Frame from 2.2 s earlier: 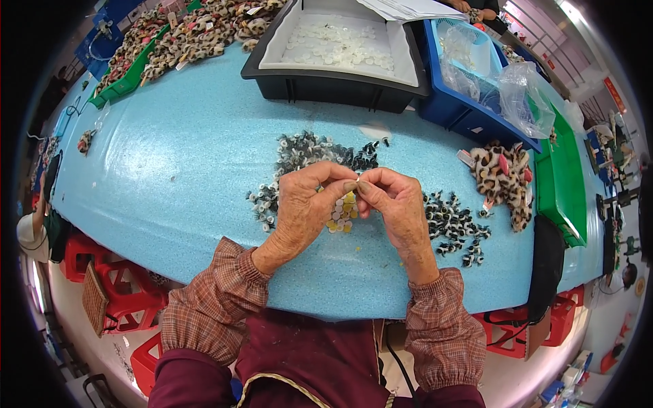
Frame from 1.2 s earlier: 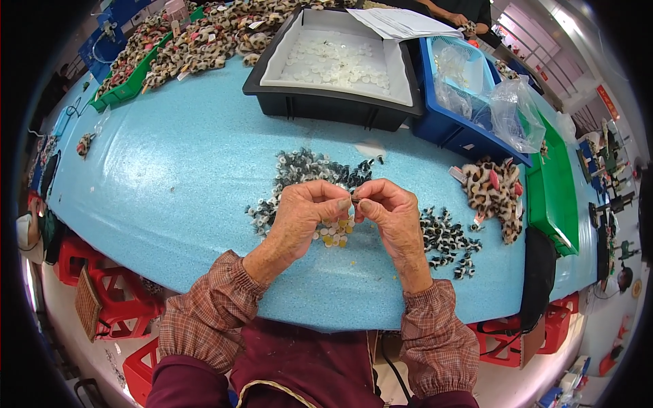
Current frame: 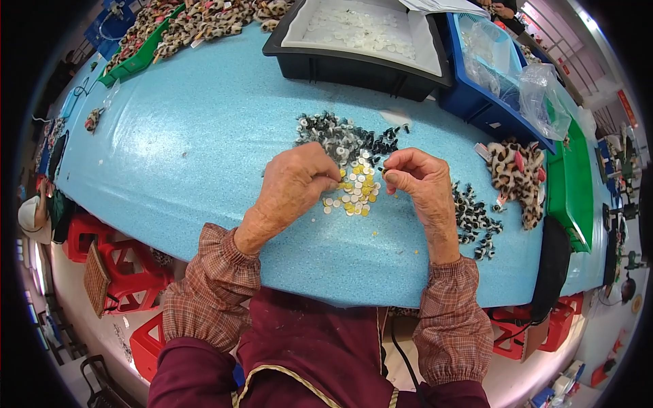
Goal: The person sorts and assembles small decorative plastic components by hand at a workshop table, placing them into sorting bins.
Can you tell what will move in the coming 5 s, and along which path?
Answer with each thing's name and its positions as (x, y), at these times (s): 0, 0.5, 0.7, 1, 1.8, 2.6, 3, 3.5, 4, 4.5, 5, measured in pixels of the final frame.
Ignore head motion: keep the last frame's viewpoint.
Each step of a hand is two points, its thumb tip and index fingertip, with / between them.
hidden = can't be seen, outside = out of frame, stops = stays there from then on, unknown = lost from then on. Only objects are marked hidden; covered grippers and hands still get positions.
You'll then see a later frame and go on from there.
black plastic toy eye: (385, 172) (359, 178) (359, 181) hidden hidden hidden hidden hidden hidden hidden hidden
black plastic toy eye: hidden hidden hidden hidden hidden (372, 160) (380, 166) (377, 169) (379, 168) (378, 167) (358, 178)
left hand: (329, 182)/(332, 176) (345, 174)/(347, 170) (348, 175)/(349, 169) (342, 167)/(342, 152) (326, 147)/(321, 130) (333, 172)/(338, 164) (327, 168)/(326, 163) (331, 175)/(336, 166) (330, 183)/(335, 175) (335, 183)/(337, 178) (347, 180)/(346, 172)
right hand: (383, 175)/(385, 167) (363, 187)/(363, 165) (362, 189)/(358, 169) (365, 188)/(358, 174) (435, 159)/(433, 155) (376, 160)/(376, 151) (388, 157)/(388, 155) (388, 159)/(384, 150) (388, 157)/(386, 151) (383, 161)/(379, 156) (358, 176)/(352, 180)

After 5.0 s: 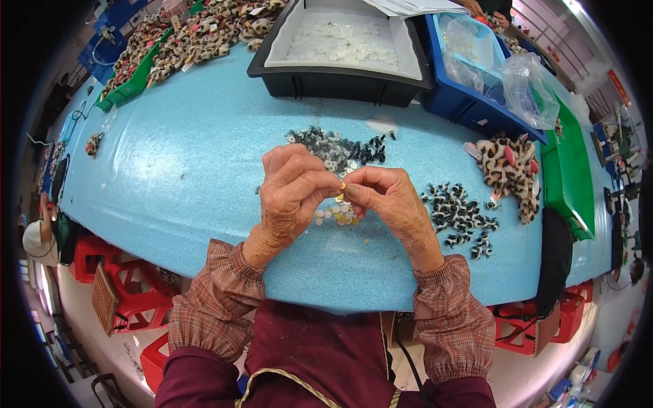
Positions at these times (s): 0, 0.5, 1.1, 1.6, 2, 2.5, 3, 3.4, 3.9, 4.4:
black plastic toy eye: (346, 188) hidden hidden (339, 176) (343, 179) (345, 181) (347, 182) (339, 205) (339, 196) (371, 166)
small yellow disc: (342, 188) (344, 186) (342, 180) (338, 175) (341, 178) hidden hidden hidden hidden hidden
small translucent washer: (286, 236) (286, 236) (286, 236) (286, 236) (286, 236) (286, 236) (285, 235) (318, 211) (336, 198) hidden
left hand: (335, 190)/(332, 182) (337, 190)/(333, 182) (330, 175)/(328, 171) (328, 172)/(330, 171) (334, 173)/(336, 175) (339, 195)/(331, 192) (281, 238)/(282, 226) (313, 209)/(317, 202) (331, 195)/(327, 182) (276, 149)/(258, 139)
right hand: (345, 186)/(341, 189) (345, 184)/(342, 188) (348, 182)/(346, 181) (349, 183)/(343, 178) (348, 184)/(345, 170) (342, 197)/(338, 191) (350, 183)/(351, 179) (342, 202)/(340, 190) (342, 198)/(334, 186) (372, 165)/(363, 162)

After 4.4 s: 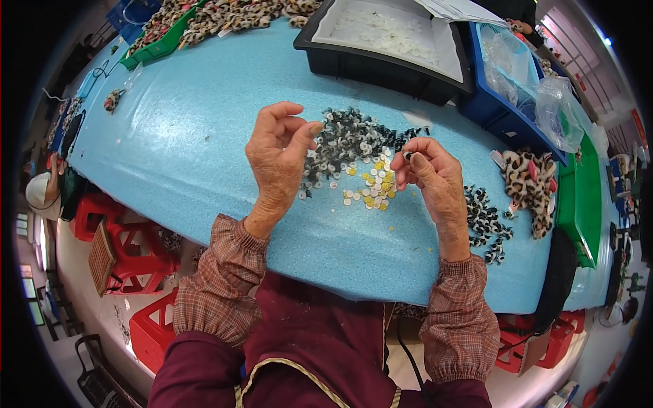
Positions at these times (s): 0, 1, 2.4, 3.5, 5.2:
left hand: (316, 123)/(299, 110) (334, 136)/(323, 119) (352, 162)/(355, 157) (369, 163)/(367, 160) (383, 169)/(381, 162)
right hand: (410, 154)/(400, 151) (423, 152)/(416, 148) (407, 163)/(406, 156) (391, 167)/(389, 162) (393, 169)/(389, 174)

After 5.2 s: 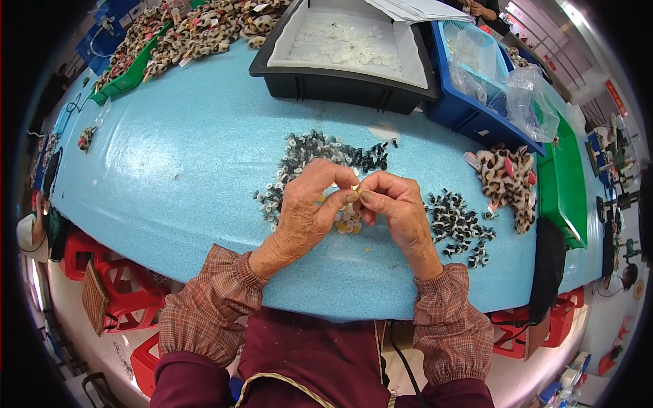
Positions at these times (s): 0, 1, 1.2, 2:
left hand: (352, 191)/(349, 185) (351, 211)/(342, 201) (348, 197)/(349, 187) (347, 199)/(348, 188)

